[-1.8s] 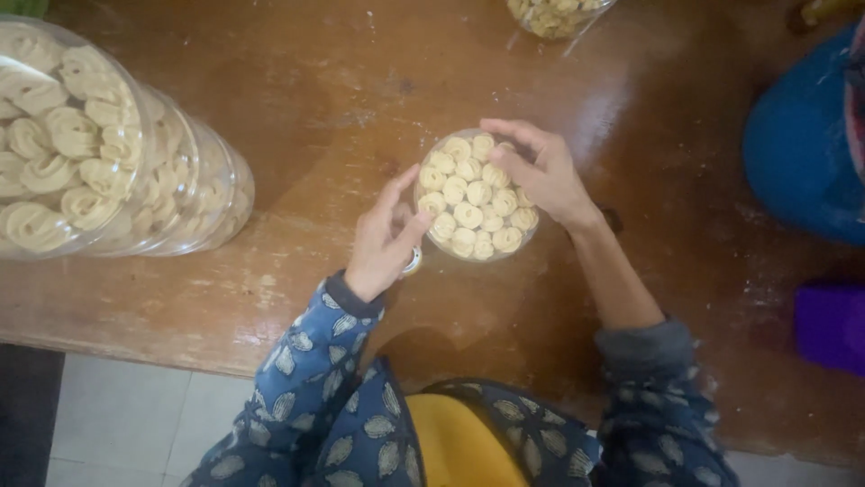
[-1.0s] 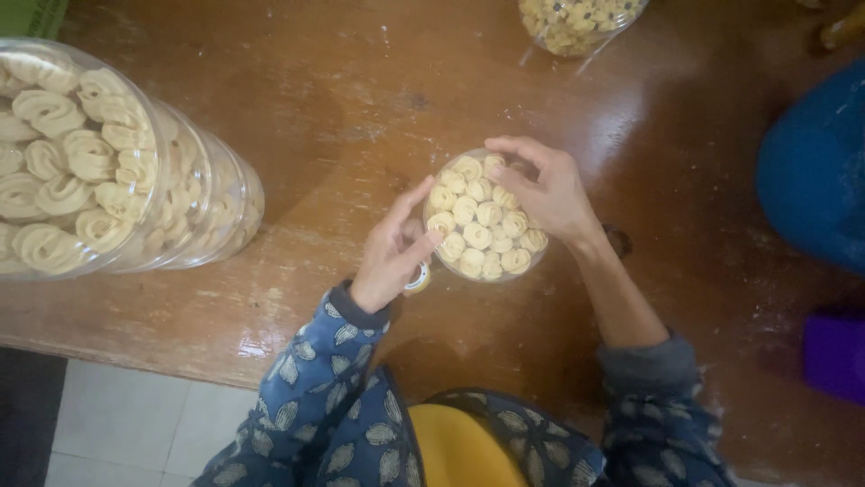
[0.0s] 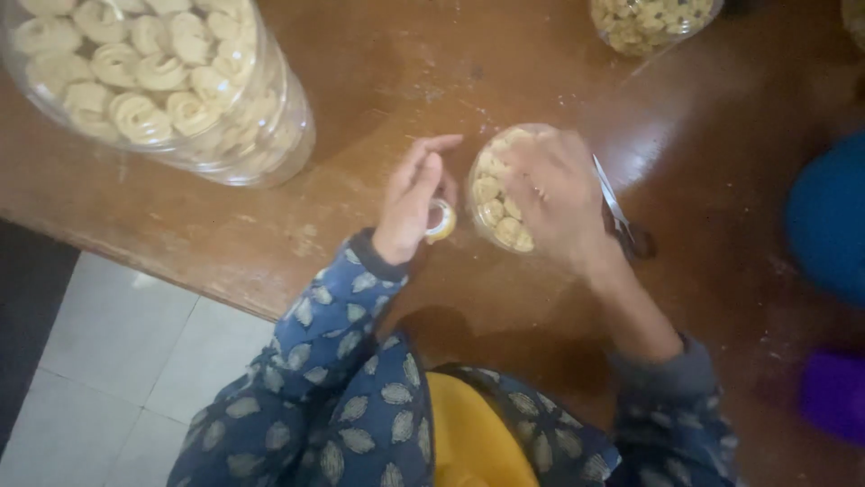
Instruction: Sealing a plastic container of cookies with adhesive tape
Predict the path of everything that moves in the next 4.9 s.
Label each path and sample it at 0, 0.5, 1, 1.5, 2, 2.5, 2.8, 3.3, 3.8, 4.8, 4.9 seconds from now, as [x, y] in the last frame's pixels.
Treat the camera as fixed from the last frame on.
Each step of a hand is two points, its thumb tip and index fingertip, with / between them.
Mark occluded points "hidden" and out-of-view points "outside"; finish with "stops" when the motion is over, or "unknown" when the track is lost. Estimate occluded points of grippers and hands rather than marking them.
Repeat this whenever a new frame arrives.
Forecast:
small yellowish tape roll with white core: [437, 221] [494, 222] [517, 210] [509, 217] [514, 218] [505, 217] [516, 229] [518, 238] [519, 237] [513, 219] [509, 224]
left hand: [434, 157]/[457, 136] [489, 188]/[516, 185] [523, 234]/[515, 214] [515, 236]/[510, 226] [514, 240]/[517, 226] [508, 240]/[508, 229] [506, 242]/[513, 242] [524, 256]/[519, 243] [517, 248]/[508, 244] [499, 238]/[510, 231] [506, 233]/[507, 233]
right hand: [493, 169]/[494, 150] [486, 244]/[508, 206] [526, 230]/[540, 214] [528, 232]/[531, 209] [529, 238]/[529, 229] [516, 243]/[522, 228] [521, 249]/[544, 202] [515, 258]/[527, 228] [504, 266]/[524, 215] [521, 248]/[529, 236] [524, 245]/[534, 227]

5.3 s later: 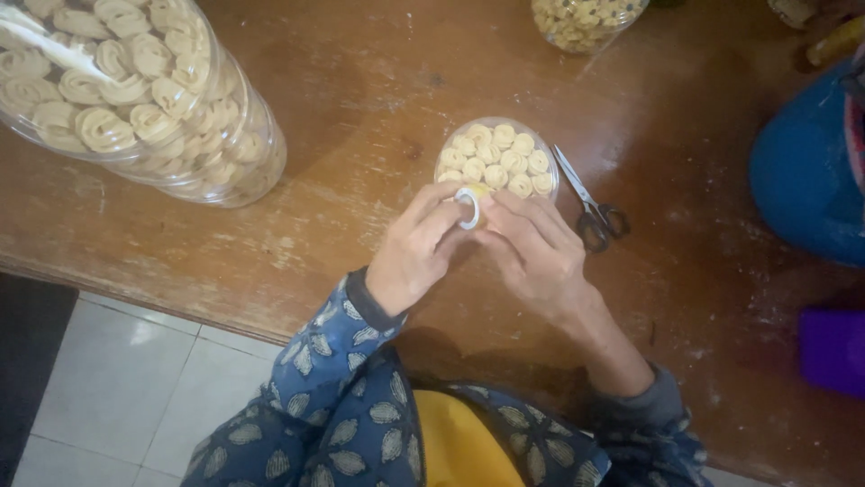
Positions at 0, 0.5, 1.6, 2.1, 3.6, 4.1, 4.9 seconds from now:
left hand: [477, 227]/[468, 220] [478, 236]/[474, 234] [494, 233]/[486, 223] [484, 227]/[484, 219] [503, 228]/[481, 222] [501, 228]/[489, 226] [492, 226]/[480, 225]
right hand: [472, 227]/[480, 206] [476, 235]/[489, 220] [482, 229]/[497, 196] [476, 226]/[496, 196] [497, 220]/[504, 201] [489, 223]/[502, 206] [491, 225]/[501, 206]

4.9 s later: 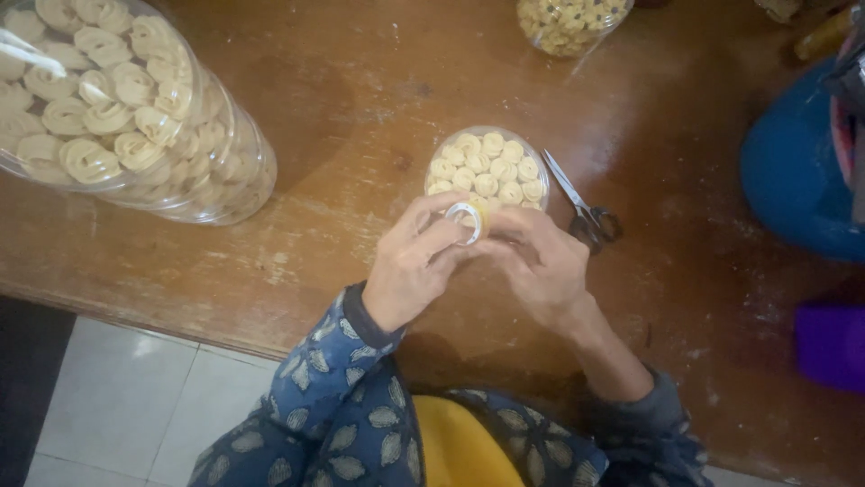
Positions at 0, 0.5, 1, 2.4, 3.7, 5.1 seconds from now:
small yellowish tape roll with white core: [465, 222] [464, 225] [470, 222] [469, 217] [476, 226] [421, 265]
left hand: [481, 238]/[469, 238] [480, 243]/[469, 243] [485, 239]/[471, 241] [478, 234]/[466, 239] [483, 253]/[488, 237] [444, 276]/[421, 277]
right hand: [479, 237]/[488, 218] [476, 243]/[484, 234] [478, 233]/[490, 217] [490, 232]/[489, 231] [506, 232]/[499, 215] [513, 283]/[509, 284]

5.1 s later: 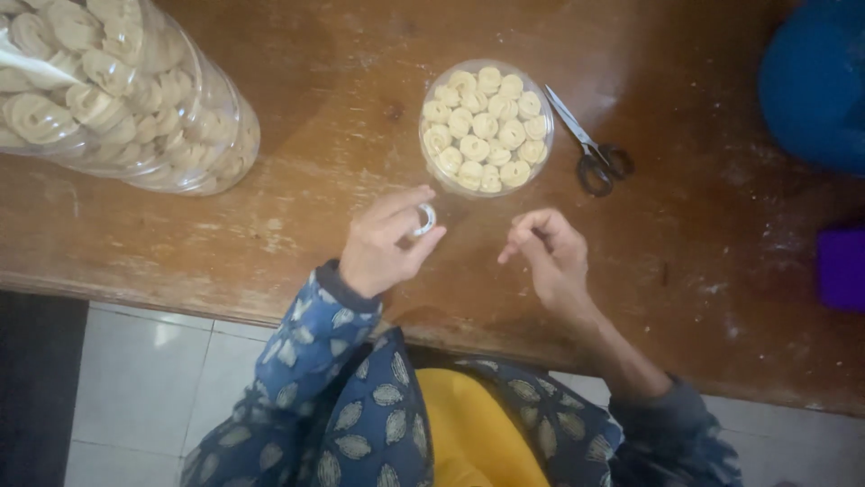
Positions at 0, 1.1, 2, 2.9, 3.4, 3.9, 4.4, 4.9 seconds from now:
small yellowish tape roll with white core: [420, 219] [428, 192] [429, 191] [436, 196] [465, 201] [437, 187] [407, 99] [429, 95]
left hand: [445, 229]/[422, 232] [458, 191]/[463, 157] [458, 189]/[460, 159] [469, 196]/[465, 162] [484, 214]/[483, 156] [449, 209]/[433, 194] [420, 117]/[407, 108] [443, 116]/[434, 107]
right hand: [519, 231]/[515, 233] [519, 200]/[515, 201] [523, 191]/[522, 192] [450, 92]/[454, 57] [452, 83]/[454, 51] [452, 86]/[453, 54] [451, 88]/[450, 57] [491, 95]/[508, 37]

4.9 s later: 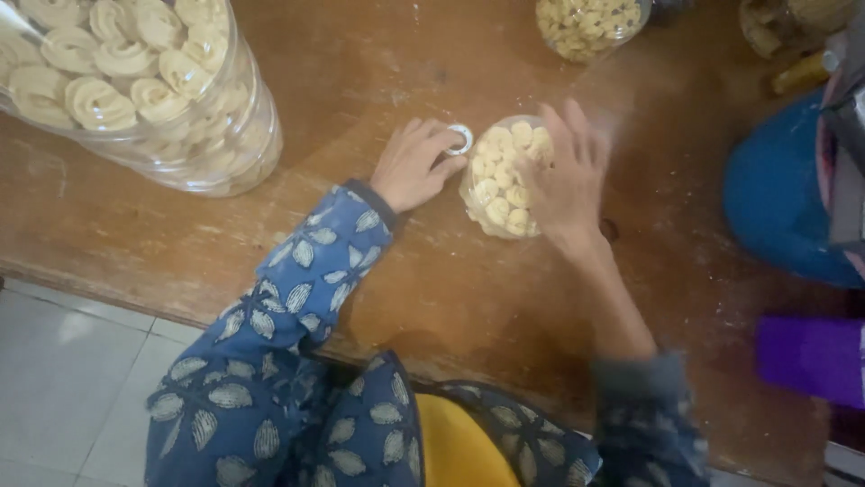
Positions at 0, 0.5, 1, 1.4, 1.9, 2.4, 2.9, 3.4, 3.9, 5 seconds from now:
small round clear container of swirl cookies: [520, 177] [538, 175] [536, 176] [536, 174] [525, 188] [538, 169] [537, 167] [519, 170] [520, 167] [518, 161]
small yellowish tape roll with white core: [457, 139] [495, 231] [451, 167] [473, 139] [466, 218] [453, 153] [475, 129] [475, 226] [439, 149] [450, 192]
left hand: [468, 162]/[458, 151] [503, 255]/[495, 238] [456, 187]/[441, 177] [483, 160]/[468, 147] [475, 241]/[460, 229] [459, 175]/[448, 160] [481, 146]/[470, 138] [475, 247]/[474, 239] [449, 165]/[434, 160] [432, 214]/[443, 201]
right hand: [521, 153]/[543, 106] [538, 128]/[539, 99] [504, 129]/[512, 104] [502, 129]/[510, 103] [503, 160]/[479, 123] [510, 139]/[521, 101] [508, 133]/[520, 101] [491, 126]/[502, 85] [494, 132]/[499, 102] [497, 127]/[506, 92]

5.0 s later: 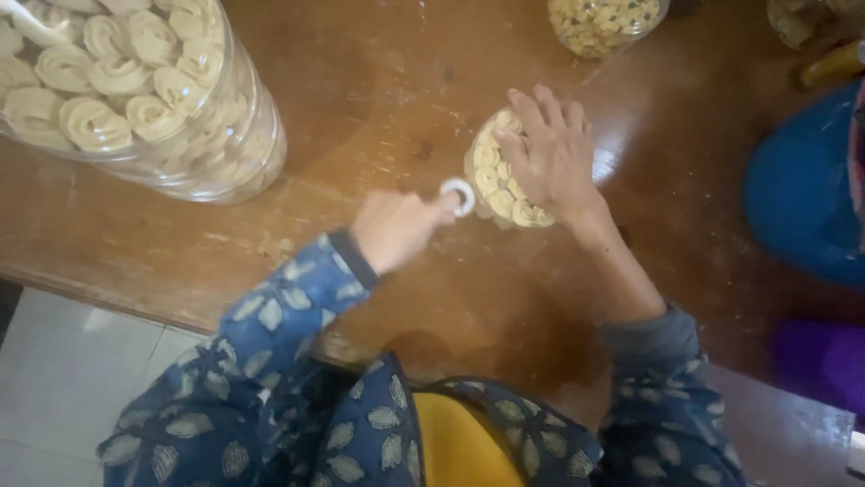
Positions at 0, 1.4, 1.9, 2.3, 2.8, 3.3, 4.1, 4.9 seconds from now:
small yellowish tape roll with white core: [457, 198] [458, 134] [460, 130] [467, 110] [460, 111] [461, 113] [457, 116] [452, 114]
black-handled scissors: [606, 211] [606, 211] [603, 209] [604, 203] [634, 203] [551, 198] [538, 185] [528, 178]
left hand: [438, 220]/[450, 206] [465, 157]/[464, 141] [491, 168]/[466, 133] [493, 170]/[469, 105] [476, 152]/[461, 102] [464, 158]/[462, 106] [465, 162]/[455, 106] [467, 169]/[454, 107]
right hand: [505, 132]/[514, 94] [504, 146]/[508, 103] [603, 245]/[612, 213] [603, 236]/[608, 191] [624, 234]/[639, 186] [556, 219]/[536, 178] [535, 194]/[515, 167] [522, 198]/[507, 163]

